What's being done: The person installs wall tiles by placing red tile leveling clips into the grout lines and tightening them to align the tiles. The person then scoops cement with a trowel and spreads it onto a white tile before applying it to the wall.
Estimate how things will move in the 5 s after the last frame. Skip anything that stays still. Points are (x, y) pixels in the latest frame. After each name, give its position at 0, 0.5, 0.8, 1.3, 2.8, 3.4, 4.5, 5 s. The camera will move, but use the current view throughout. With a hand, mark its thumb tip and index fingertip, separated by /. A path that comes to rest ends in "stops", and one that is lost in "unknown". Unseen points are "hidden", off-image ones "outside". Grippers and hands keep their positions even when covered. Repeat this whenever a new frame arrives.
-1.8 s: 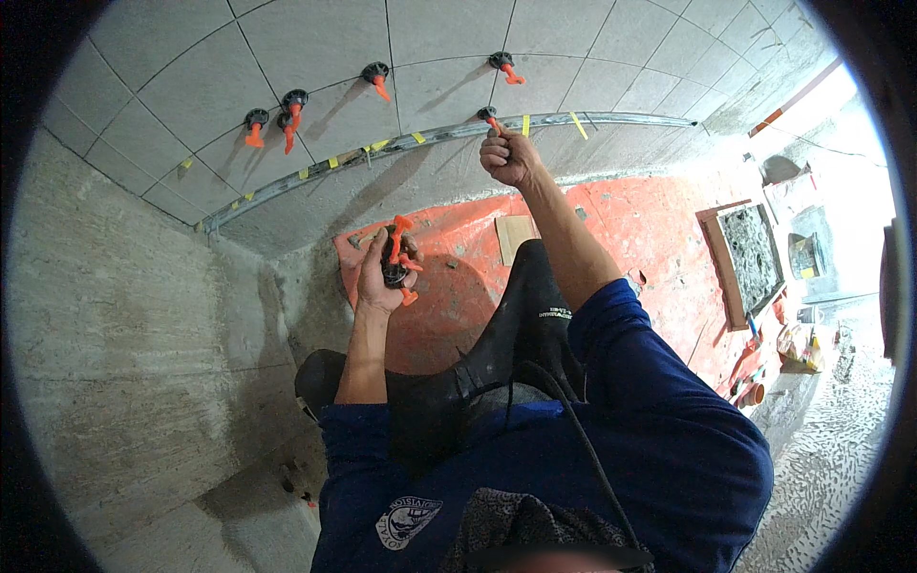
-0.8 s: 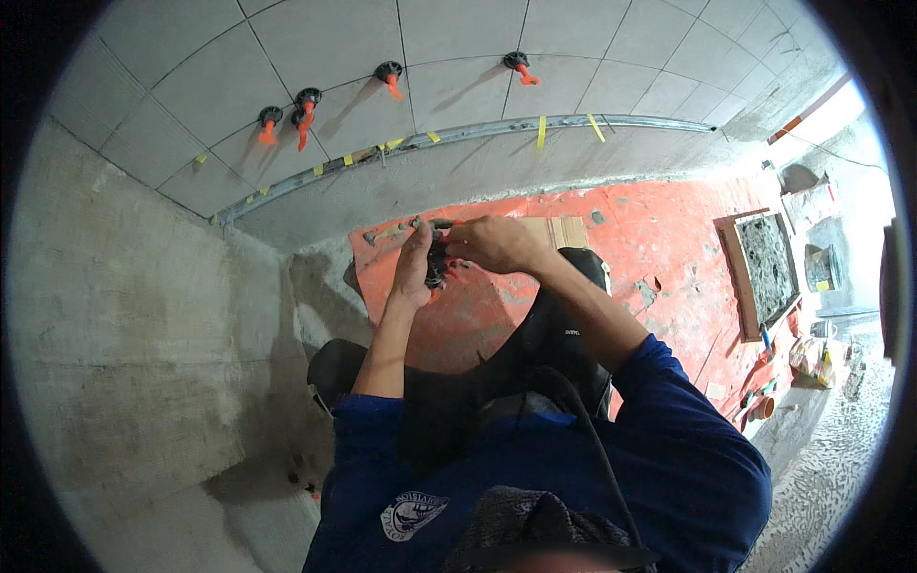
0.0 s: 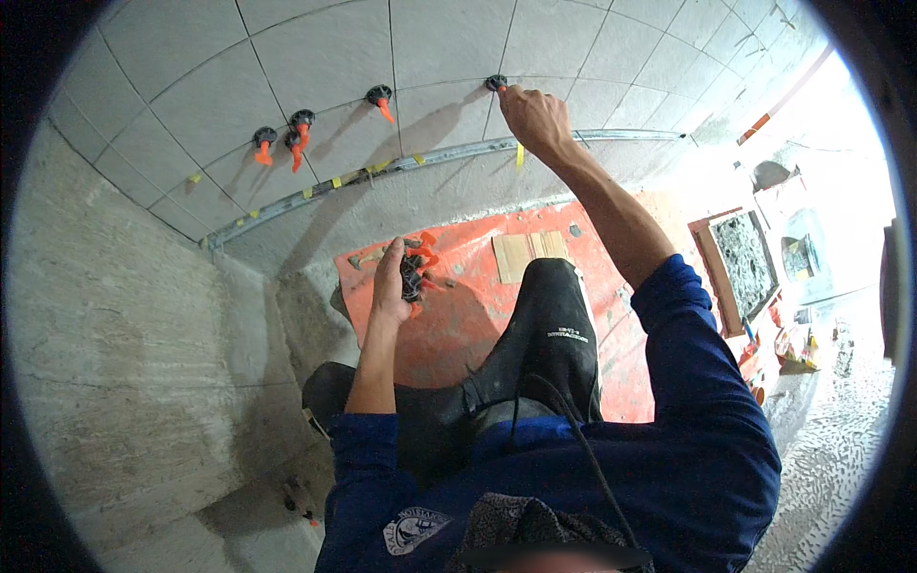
bunch of red and black tile leveling clips: (415, 271) (414, 270) (410, 273) (411, 276) (397, 273) (386, 278) stops
left hand: (394, 239)/(416, 252) (399, 242)/(411, 244) (401, 245)/(408, 242) (404, 248)/(411, 246) (379, 239)/(391, 247) (368, 247)/(380, 252) stops
right hand: (500, 94)/(517, 105) (503, 94)/(510, 112) (511, 91)/(512, 108) (500, 96)/(508, 116) (383, 116)/(409, 118) (396, 103)/(387, 126) (389, 95)/(403, 115) (388, 105)/(414, 120)

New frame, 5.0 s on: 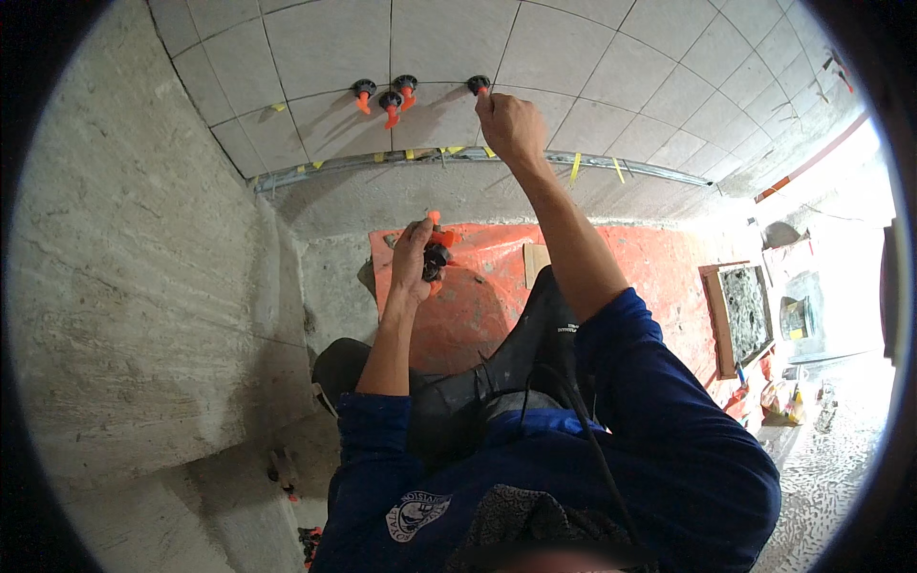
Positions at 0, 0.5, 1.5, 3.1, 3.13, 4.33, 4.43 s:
red and black tile leveling clip: (480, 87) (477, 88) (424, 199) hidden hidden hidden hidden
left hand: (427, 220)/(436, 229) (427, 223)/(434, 232) (413, 215)/(427, 219) (309, 556)/(301, 567) (307, 562)/outside (273, 234)/(275, 221) (275, 235)/(279, 221)
right hand: (480, 95)/(496, 115) (485, 96)/(474, 108) (442, 192)/(442, 208) (486, 205)/(481, 206) (483, 204)/(479, 205) (417, 98)/(410, 117) (419, 100)/(411, 114)

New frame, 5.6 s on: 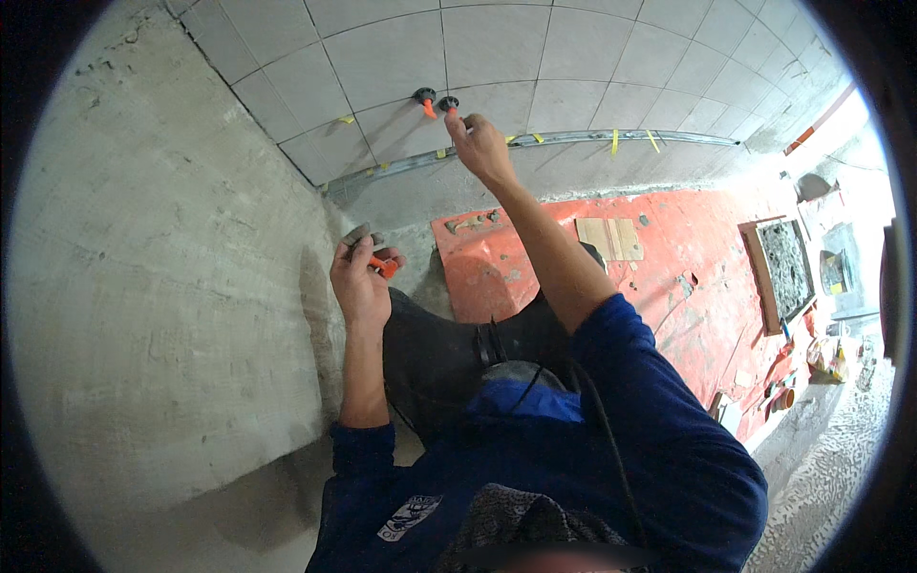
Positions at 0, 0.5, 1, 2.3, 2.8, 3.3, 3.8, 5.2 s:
red and black tile leveling clip: (377, 261) (347, 260) (346, 264) hidden hidden hidden hidden hidden
red and black tile leveling clip: (426, 100) (426, 100) (426, 100) (426, 100) (428, 94) (425, 97) (411, 113) hidden
small bunch of red and black tile leveling clips: hidden hidden hidden (355, 257) (351, 257) (350, 258) (349, 258) (373, 322)
left hand: (364, 239)/(365, 232) (331, 238)/(333, 230) (332, 240)/(335, 233) (347, 239)/(346, 235) (345, 237)/(344, 236) (344, 239)/(345, 236) (342, 240)/(344, 240) (366, 303)/(367, 303)
right hand: (452, 115)/(465, 134) (455, 114)/(448, 125) (457, 116)/(461, 126) (425, 125)/(450, 112) (428, 103)/(438, 114) (429, 102)/(423, 117) (422, 117)/(416, 131) (418, 210)/(420, 216)

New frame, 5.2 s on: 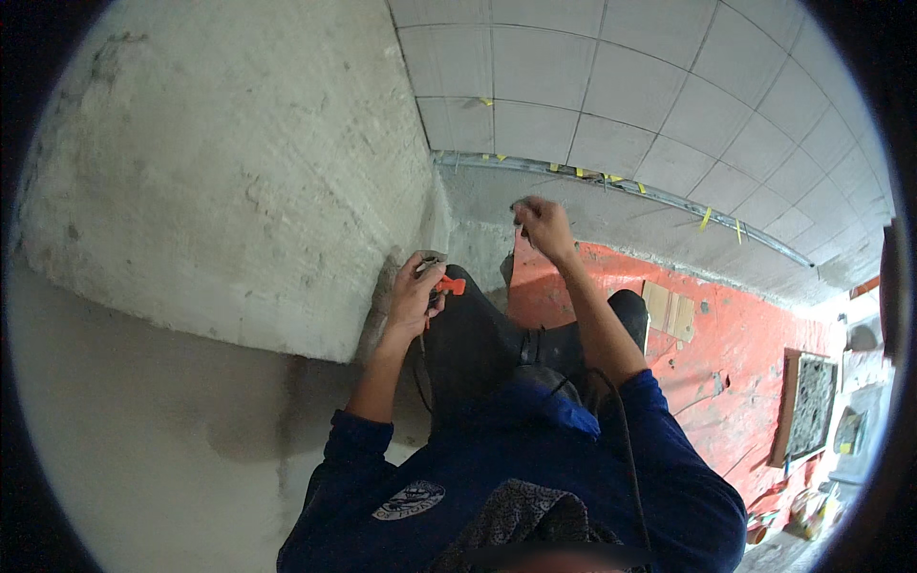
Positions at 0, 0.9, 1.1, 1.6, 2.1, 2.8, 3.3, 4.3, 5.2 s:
small bunch of red and black tile leveling clips: (438, 285) (456, 335) (454, 335) (455, 315) (429, 251) (410, 258) (504, 229) (577, 170) (823, 112)
yellow tile spacer wedge: (486, 102) (476, 131) hidden hidden hidden hidden hidden hidden hidden
left hand: (441, 265)/(441, 266) (454, 310)/(459, 310) (449, 309)/(458, 314) (456, 285)/(470, 286) (429, 223)/(442, 225) (421, 227)/(425, 230) (513, 193)/(511, 217) (600, 172)/(576, 176) (839, 121)/(826, 120)
right hand: (518, 206)/(516, 213) (483, 129)/(479, 138) (506, 195)/(505, 207) (534, 297)/(538, 300) (570, 273)/(566, 272) (705, 179)/(688, 182) (576, 292)/(565, 296) (741, 395)/(724, 408) (836, 184)/(798, 186)

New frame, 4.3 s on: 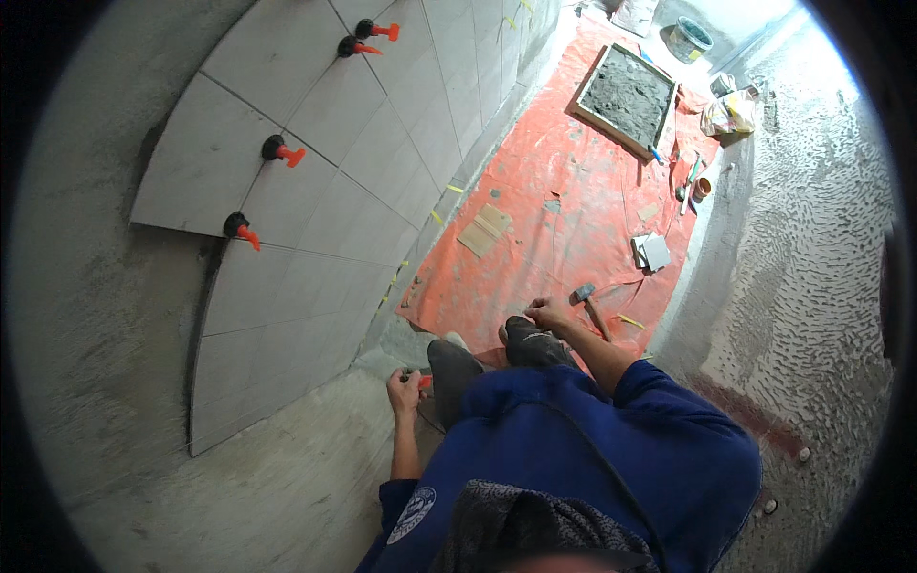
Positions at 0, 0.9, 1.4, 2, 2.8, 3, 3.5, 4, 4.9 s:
small bunch of red and black tile leveling clips: (414, 380) (429, 322) (453, 330) (470, 352) (468, 412) (481, 431) hidden hidden hidden
left hand: (416, 372)/(415, 378) (435, 313)/(431, 309) (452, 304)/(458, 306) (445, 341)/(453, 328) (446, 419)/(447, 408) (465, 441)/(464, 432) (529, 493)/(525, 496) (365, 408)/(346, 402) (145, 200)/(125, 192)
right hand: (525, 310)/(528, 314) (456, 311)/(448, 317) (470, 316)/(448, 323) (517, 285)/(509, 271) (459, 401)/(449, 394) (466, 413)/(459, 410) (485, 390)/(473, 386) (557, 243)/(546, 237) (673, 303)/(670, 302)

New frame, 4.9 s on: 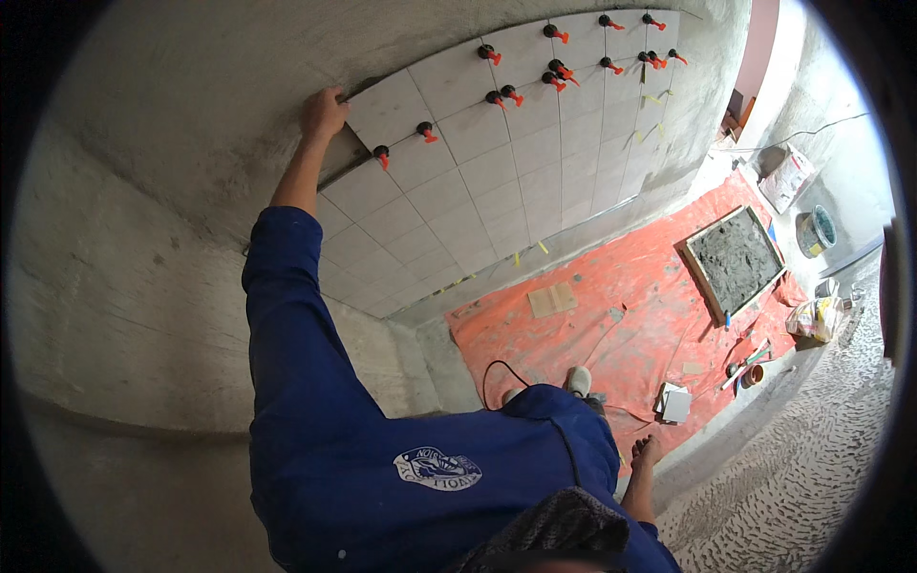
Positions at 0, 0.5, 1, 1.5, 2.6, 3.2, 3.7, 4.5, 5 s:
left hand: (345, 104)/(336, 92) (403, 72)/(394, 61) (401, 71)/(390, 66) (405, 71)/(394, 61) (467, 159)/(435, 129) (448, 167)/(427, 149) (441, 171)/(416, 161) (645, 192)/(637, 201) (654, 195)/(644, 201)
right hand: (651, 435)/(650, 434) (660, 415)/(660, 415) (655, 412)/(655, 410) (658, 403)/(659, 408) (675, 383)/(675, 378) (691, 339)/(690, 340) (694, 212)/(693, 218) (692, 64)/(681, 54) (675, 48)/(667, 40)

